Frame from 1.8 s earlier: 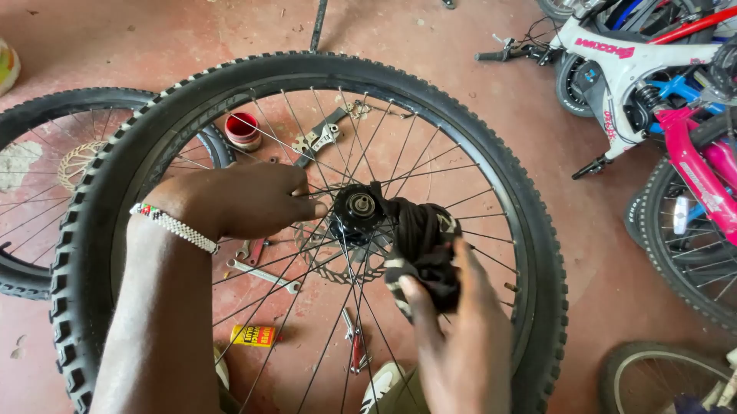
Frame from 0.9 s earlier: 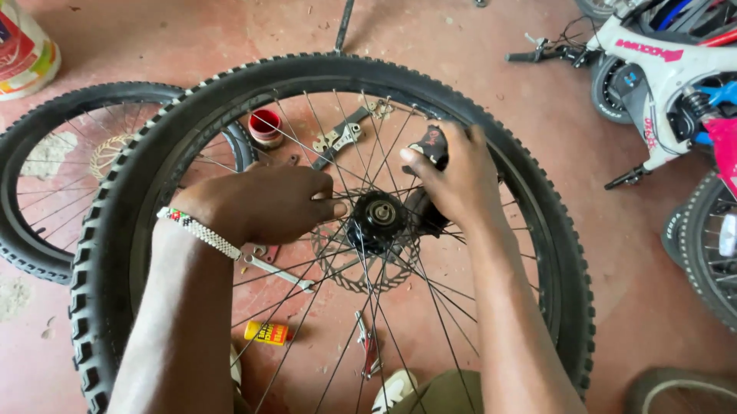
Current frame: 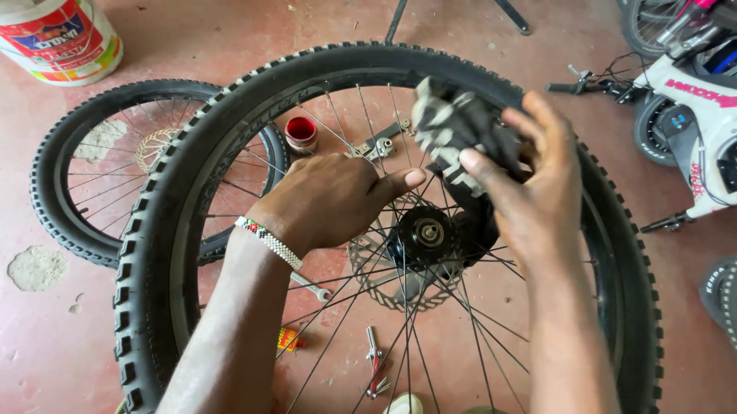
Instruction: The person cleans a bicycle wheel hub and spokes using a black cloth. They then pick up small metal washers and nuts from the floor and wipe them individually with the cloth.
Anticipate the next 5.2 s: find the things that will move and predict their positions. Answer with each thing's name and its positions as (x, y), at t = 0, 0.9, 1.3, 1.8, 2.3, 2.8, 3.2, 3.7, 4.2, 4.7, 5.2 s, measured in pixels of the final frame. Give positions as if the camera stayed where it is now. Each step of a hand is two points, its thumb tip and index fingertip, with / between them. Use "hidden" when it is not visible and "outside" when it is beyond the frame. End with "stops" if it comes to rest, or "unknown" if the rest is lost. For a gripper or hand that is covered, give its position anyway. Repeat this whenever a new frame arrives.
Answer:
black cloth with white pattern: (470, 155) (453, 150) (453, 150) (453, 150) (453, 150) (453, 150) (453, 150) (453, 150) (453, 150) (453, 150) (480, 171)
left hand: (412, 176)/(345, 221) (399, 191)/(349, 220) stops
right hand: (469, 165)/(528, 101) (444, 246)/(435, 233) (437, 246)/(442, 237) (440, 247)/(436, 237) (439, 244)/(438, 239) (438, 243)/(435, 235) (438, 243)/(438, 238) (435, 244)/(447, 239) (436, 241)/(436, 236) (439, 242)/(446, 236) (483, 151)/(493, 144)

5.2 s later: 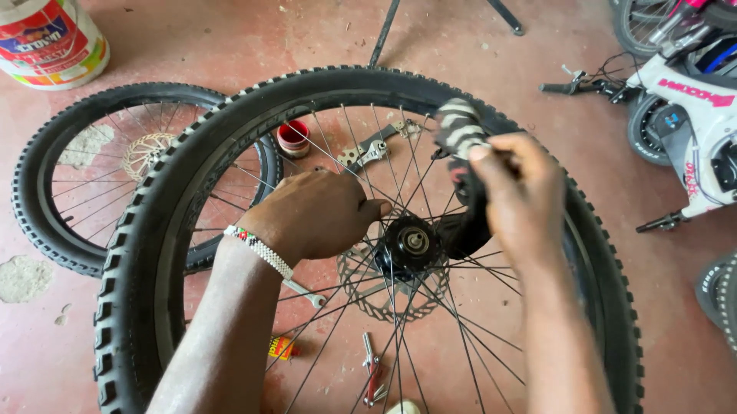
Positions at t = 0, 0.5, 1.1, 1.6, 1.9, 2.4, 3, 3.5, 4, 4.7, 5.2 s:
black cloth with white pattern: (466, 178) (468, 193) (464, 226) (461, 236) (453, 243) (454, 248) (457, 244) (463, 235) (434, 212) (422, 234) (471, 259)
left hand: (383, 201)/(344, 239) (383, 199)/(346, 225) (381, 200)/(340, 233) (367, 204)/(332, 243) (386, 181)/(331, 243) (391, 174)/(342, 246) (398, 171)/(342, 240) (397, 169)/(342, 234) (400, 176)/(355, 241) (390, 186)/(356, 225) (383, 212)/(365, 238)
right hand: (469, 157)/(480, 150) (447, 244)/(437, 224) (441, 293)/(430, 249) (445, 316)/(434, 259) (431, 333)/(409, 270) (378, 278)/(386, 257) (401, 315)/(407, 251) (437, 300)/(445, 242) (431, 221)/(401, 221) (387, 193)/(382, 185) (468, 253)/(496, 259)

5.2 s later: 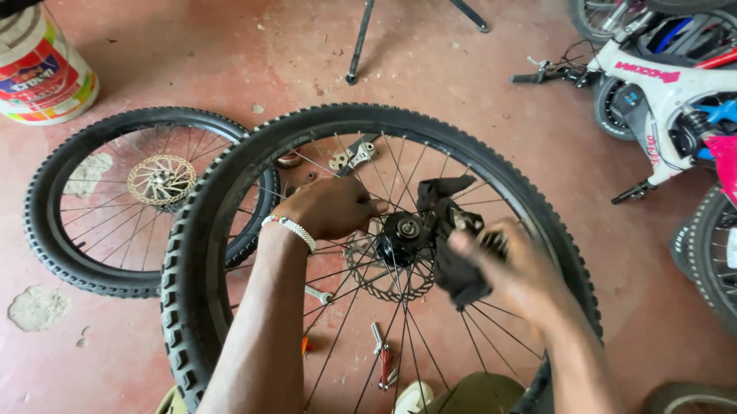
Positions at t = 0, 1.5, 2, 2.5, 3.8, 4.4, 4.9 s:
bicycle wheel with wide knobby black tire: (401, 237) (397, 152) (390, 141) (387, 138) (381, 142) (389, 142) (384, 155)
black cloth with white pattern: (458, 241) (438, 190) (430, 206) (417, 194) (411, 173) (417, 184) (412, 180)
left hand: (379, 207)/(365, 232) (381, 143)/(347, 115) (406, 137)/(363, 99) (383, 160)/(343, 97) (393, 136)/(346, 87) (395, 147)/(363, 88) (381, 160)/(348, 96)
right hand: (455, 236)/(481, 241) (433, 186)/(445, 188) (416, 208)/(420, 225) (433, 179)/(431, 189) (405, 195)/(399, 183) (393, 203)/(399, 211) (393, 199)/(391, 195)

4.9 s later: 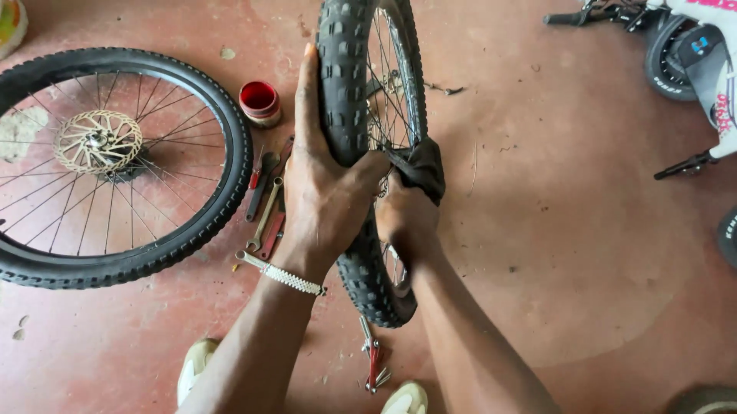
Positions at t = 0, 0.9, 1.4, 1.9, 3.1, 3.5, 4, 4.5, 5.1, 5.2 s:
bicycle wheel with wide knobby black tire: (374, 159) (381, 152) (388, 153) (376, 130) (371, 141) (376, 134) (367, 134) (378, 132) stops
black cloth with white pattern: (419, 170) (444, 222) (425, 247) (403, 254) (402, 210) (399, 176) (400, 174) (410, 172) (397, 179) (399, 179)
left hand: (369, 167)/(308, 49) (373, 168)/(313, 46) (426, 137)/(308, 68) (398, 138)/(334, 42) (379, 150)/(335, 41) (366, 137)/(321, 41) (366, 133)/(318, 37) (363, 136)/(316, 47) (363, 133)/(316, 45) (368, 130)/(327, 38)
right hand: (392, 197)/(391, 188) (468, 203)/(460, 219) (425, 199)/(428, 218) (397, 191)/(406, 219) (385, 193)/(380, 182) (382, 200)/(379, 196) (374, 201)/(376, 191) (373, 190)/(375, 189) (364, 191)/(378, 183) (372, 188)/(380, 178)

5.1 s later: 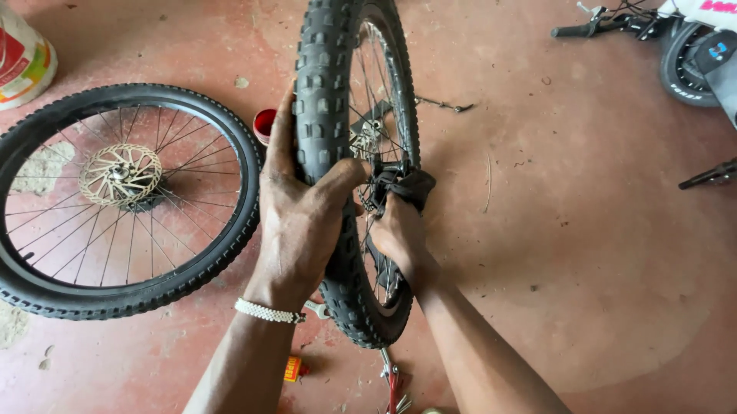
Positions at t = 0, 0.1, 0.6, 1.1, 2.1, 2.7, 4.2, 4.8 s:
bicycle wheel with wide knobby black tire: (368, 170) (369, 169) (379, 166) (379, 166) (398, 183) (376, 182) (356, 190) (350, 190)
black cloth with white pattern: (403, 201) (405, 202) (408, 201) (402, 202) (391, 263) (393, 250) (385, 233) (383, 224)
left hand: (355, 172)/(309, 87) (360, 169)/(319, 80) (362, 170)/(321, 82) (359, 170)/(316, 85) (395, 213)/(329, 106) (331, 184)/(276, 84) (330, 190)/(277, 88) (347, 187)/(290, 79)
right hand: (370, 215)/(384, 206) (377, 212)/(385, 201) (380, 212)/(390, 202) (380, 217)/(385, 195) (434, 177)/(426, 186) (388, 232)/(392, 230) (389, 201)/(362, 198) (388, 204)/(383, 196)

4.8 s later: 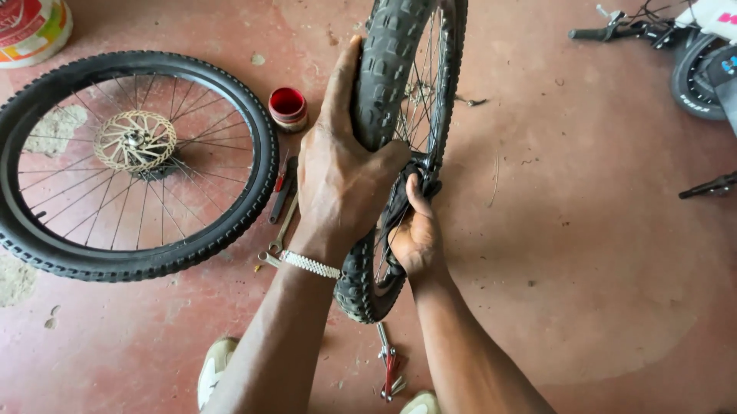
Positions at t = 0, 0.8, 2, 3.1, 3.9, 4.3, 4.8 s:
bicycle wheel with wide knobby black tire: (398, 159) (400, 159) (413, 132) (448, 194) (452, 179) (456, 180) (464, 184)
black cloth with white pattern: (405, 205) (413, 207) (422, 228) (444, 269) (436, 266) (426, 254) (430, 259)
left hand: (396, 155)/(353, 41) (379, 151)/(332, 50) (412, 189)/(396, 69) (431, 198)/(438, 181) (415, 188)/(427, 180) (398, 208)/(425, 163) (412, 210)/(437, 167)
right hand: (412, 185)/(408, 177) (411, 178)/(388, 165) (479, 156)/(461, 185) (448, 203)/(444, 197) (458, 198)/(455, 206) (455, 220)/(455, 215) (444, 207)/(445, 201)

